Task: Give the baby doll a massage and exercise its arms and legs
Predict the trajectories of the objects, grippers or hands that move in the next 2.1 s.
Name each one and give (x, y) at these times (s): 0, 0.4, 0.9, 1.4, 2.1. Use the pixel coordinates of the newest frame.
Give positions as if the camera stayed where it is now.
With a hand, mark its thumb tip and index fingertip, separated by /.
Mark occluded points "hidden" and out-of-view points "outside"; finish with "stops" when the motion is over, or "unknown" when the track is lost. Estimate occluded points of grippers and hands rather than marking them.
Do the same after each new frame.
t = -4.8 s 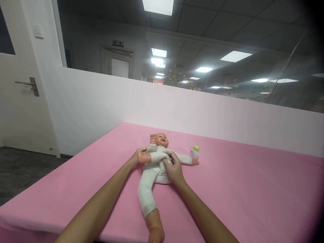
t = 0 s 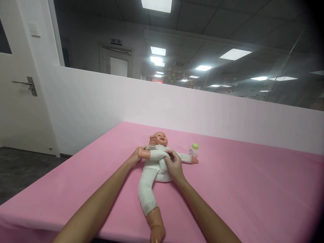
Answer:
left hand: (151, 150)/(153, 149) (152, 152)/(154, 150) (148, 145)/(149, 147) (149, 147)/(146, 149) (155, 155)/(145, 161)
right hand: (165, 157)/(165, 153) (166, 156)/(165, 151) (173, 163)/(169, 158) (181, 172)/(177, 172) (185, 155)/(187, 157)

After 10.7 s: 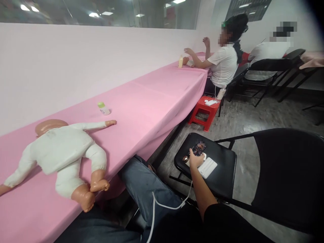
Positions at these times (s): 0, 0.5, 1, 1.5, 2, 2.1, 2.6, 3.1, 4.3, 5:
smartphone with light blue case: (198, 148) (203, 144) (165, 148) (143, 177) (137, 190) (138, 193) (143, 188) (137, 197) (143, 189) (133, 189)
small power bank with orange strap: (187, 161) (192, 154) (158, 175) (143, 210) (141, 224) (141, 227) (142, 234) (143, 235) (137, 231) (126, 230)
right hand: (192, 149)/(201, 152) (199, 144)/(198, 147) (161, 151)/(167, 147) (146, 174)/(144, 166) (135, 185)/(129, 174) (136, 190)/(129, 177) (144, 177)/(134, 172) (140, 190)/(128, 177) (141, 170)/(138, 181) (134, 182)/(139, 172)

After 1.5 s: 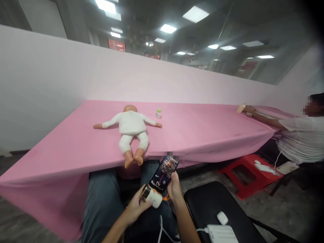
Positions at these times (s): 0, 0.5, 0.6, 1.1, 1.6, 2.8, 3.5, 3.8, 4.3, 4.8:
smartphone with light blue case: (165, 173) (160, 176) (161, 178) (166, 178) (164, 179) (161, 182) (156, 174) (155, 173) (155, 173) (173, 182)
small power bank with orange strap: (152, 196) (147, 203) (147, 205) (149, 207) (149, 209) (145, 203) (139, 195) (139, 195) (139, 194) (156, 212)
left hand: (151, 201)/(152, 185) (147, 206)/(149, 194) (147, 210)/(150, 193) (148, 213)/(151, 192) (147, 214)/(151, 197) (146, 210)/(149, 193) (140, 197)/(147, 192) (139, 196)/(146, 190) (138, 194)/(148, 192) (156, 226)/(154, 194)
right hand: (171, 172)/(168, 167) (164, 171)/(159, 162) (163, 174)/(160, 164) (173, 170)/(165, 163) (172, 174)/(162, 163) (167, 167)/(160, 173) (161, 169)/(164, 168) (162, 170)/(165, 166) (165, 169)/(165, 167) (182, 169)/(173, 162)

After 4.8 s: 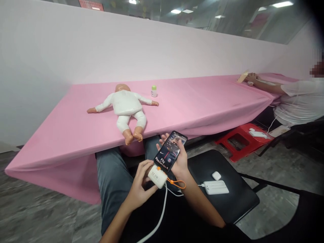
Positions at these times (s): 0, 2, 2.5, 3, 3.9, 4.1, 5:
smartphone with light blue case: (170, 151) hidden hidden (226, 152) (199, 150) (199, 150) (195, 150)
small power bank with orange strap: (157, 176) (167, 203) (159, 186) (150, 173) (147, 172) (141, 177) (142, 180)
left hand: (158, 186)/(154, 163) (169, 205)/(181, 180) (169, 196)/(173, 173) (156, 171)/(155, 164) (151, 178)/(150, 163) (143, 190)/(144, 166) (143, 190)/(148, 166)

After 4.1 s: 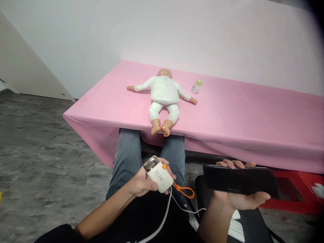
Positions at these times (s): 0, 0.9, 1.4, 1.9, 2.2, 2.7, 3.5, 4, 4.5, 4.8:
smartphone with light blue case: (241, 181) (234, 178) (182, 162) (176, 163) (175, 165) (176, 163) (191, 174) (203, 175) (214, 180) (220, 183)
small power bank with orange strap: (159, 174) (160, 178) (160, 155) (161, 159) (163, 163) (165, 161) (158, 163) (164, 161) (167, 162) (168, 162)
left hand: (158, 190)/(164, 163) (159, 191)/(169, 166) (161, 159)/(162, 148) (162, 165)/(162, 154) (165, 167)/(165, 155) (167, 167)/(165, 156) (166, 163)/(162, 152) (169, 161)/(167, 150) (173, 165)/(168, 155) (173, 170)/(170, 156)
right hand: (270, 191)/(254, 166) (255, 183)/(239, 161) (176, 165)/(174, 152) (165, 168)/(167, 157) (165, 166)/(170, 156) (167, 165)/(173, 154) (199, 165)/(188, 157) (219, 166)/(199, 163) unknown

